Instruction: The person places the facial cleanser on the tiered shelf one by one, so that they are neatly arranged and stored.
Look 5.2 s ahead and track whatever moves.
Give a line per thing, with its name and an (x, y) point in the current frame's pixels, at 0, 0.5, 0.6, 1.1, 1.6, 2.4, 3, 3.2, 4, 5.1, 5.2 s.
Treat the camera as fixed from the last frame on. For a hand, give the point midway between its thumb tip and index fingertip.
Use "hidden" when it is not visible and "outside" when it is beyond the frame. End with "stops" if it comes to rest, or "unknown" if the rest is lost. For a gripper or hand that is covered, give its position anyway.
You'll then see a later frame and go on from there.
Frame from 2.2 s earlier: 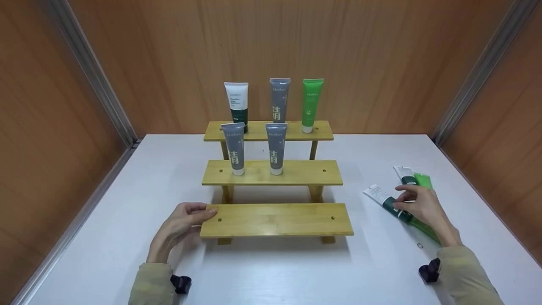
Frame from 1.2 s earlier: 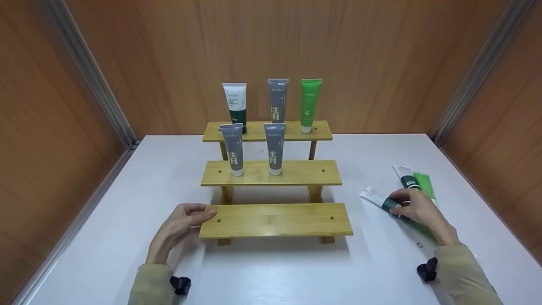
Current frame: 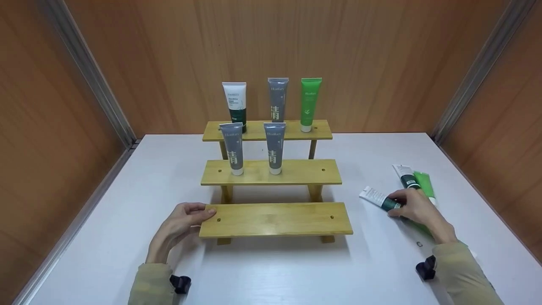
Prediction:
white and dark green cleanser tube: (383, 201) (383, 202) (384, 202) (384, 202) (381, 197) (374, 177) (356, 157) (349, 155) (327, 153) (316, 152) (316, 151)
right hand: (383, 206) (383, 206) (384, 206) (385, 206) (380, 199) (371, 179) (355, 158) (347, 155) (322, 152) (311, 150) (311, 150)

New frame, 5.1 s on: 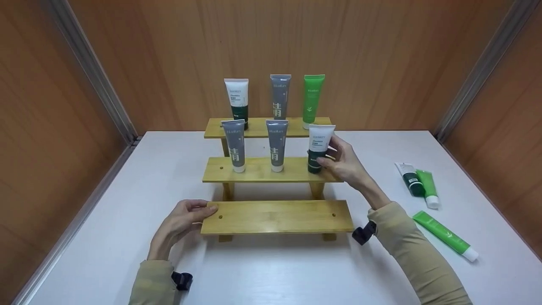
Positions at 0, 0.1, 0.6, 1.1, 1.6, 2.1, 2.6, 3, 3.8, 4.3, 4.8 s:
white and dark green cleanser tube: (411, 177) (411, 177) (411, 177) (411, 177) (410, 177) (410, 177) (405, 179) (398, 185) (384, 200) stops
right hand: (313, 147) (313, 148) (328, 147) (373, 156) (400, 175) (402, 183) (401, 186) (395, 189) (379, 199) (377, 206) (373, 204)

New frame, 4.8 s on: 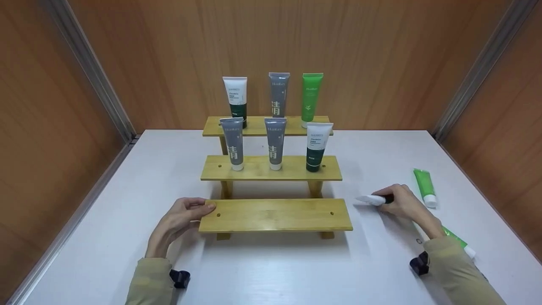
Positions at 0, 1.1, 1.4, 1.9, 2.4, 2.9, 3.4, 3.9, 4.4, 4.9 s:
white and dark green cleanser tube: (380, 200) (372, 193) (367, 190) (348, 187) (319, 187) (293, 184) (273, 187) (252, 191) (238, 194) (237, 195)
right hand: (371, 202) (362, 192) (357, 189) (339, 184) (311, 185) (285, 180) (264, 182) (244, 186) (230, 190) (228, 190)

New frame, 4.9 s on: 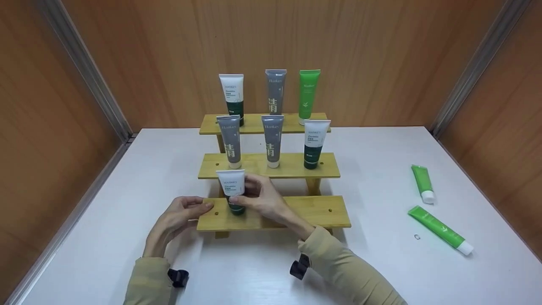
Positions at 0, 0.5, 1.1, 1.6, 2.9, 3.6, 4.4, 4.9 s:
bright green cleanser tube: (440, 230) (440, 230) (440, 230) (440, 230) (424, 226) (424, 225) (422, 214) (415, 203)
right hand: (226, 188) (248, 191) (352, 201) (417, 213) (415, 219) (415, 219) (414, 209) (411, 198)

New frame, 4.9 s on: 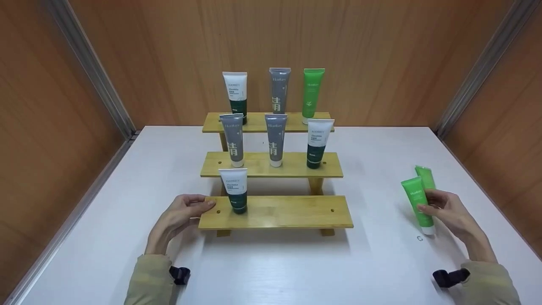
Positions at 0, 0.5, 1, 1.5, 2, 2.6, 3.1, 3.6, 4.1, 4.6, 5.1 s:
bright green cleanser tube: (419, 205) (412, 198) (401, 189) (386, 185) (372, 182) (352, 179) (338, 177) (333, 176) (331, 175) (326, 177) (306, 182)
right hand: (414, 200) (408, 192) (395, 185) (381, 181) (367, 178) (347, 173) (333, 170) (327, 170) (326, 169) (321, 172) (301, 176)

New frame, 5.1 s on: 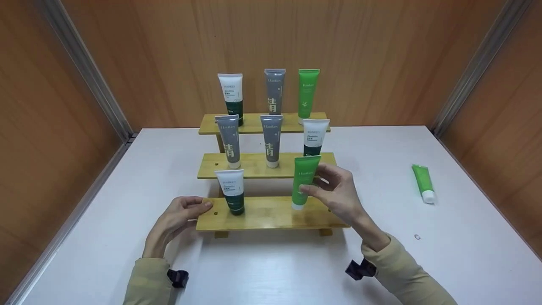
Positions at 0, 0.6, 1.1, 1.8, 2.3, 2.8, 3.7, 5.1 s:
bright green cleanser tube: (303, 182) (282, 188) (278, 191) stops
bright green cleanser tube: (423, 184) (423, 184) (423, 184) (423, 184) (423, 184) (423, 184) (423, 183) (406, 195)
right hand: (298, 176) (277, 183) (273, 186) (271, 186) (319, 172) (396, 167) (413, 185) (406, 187)

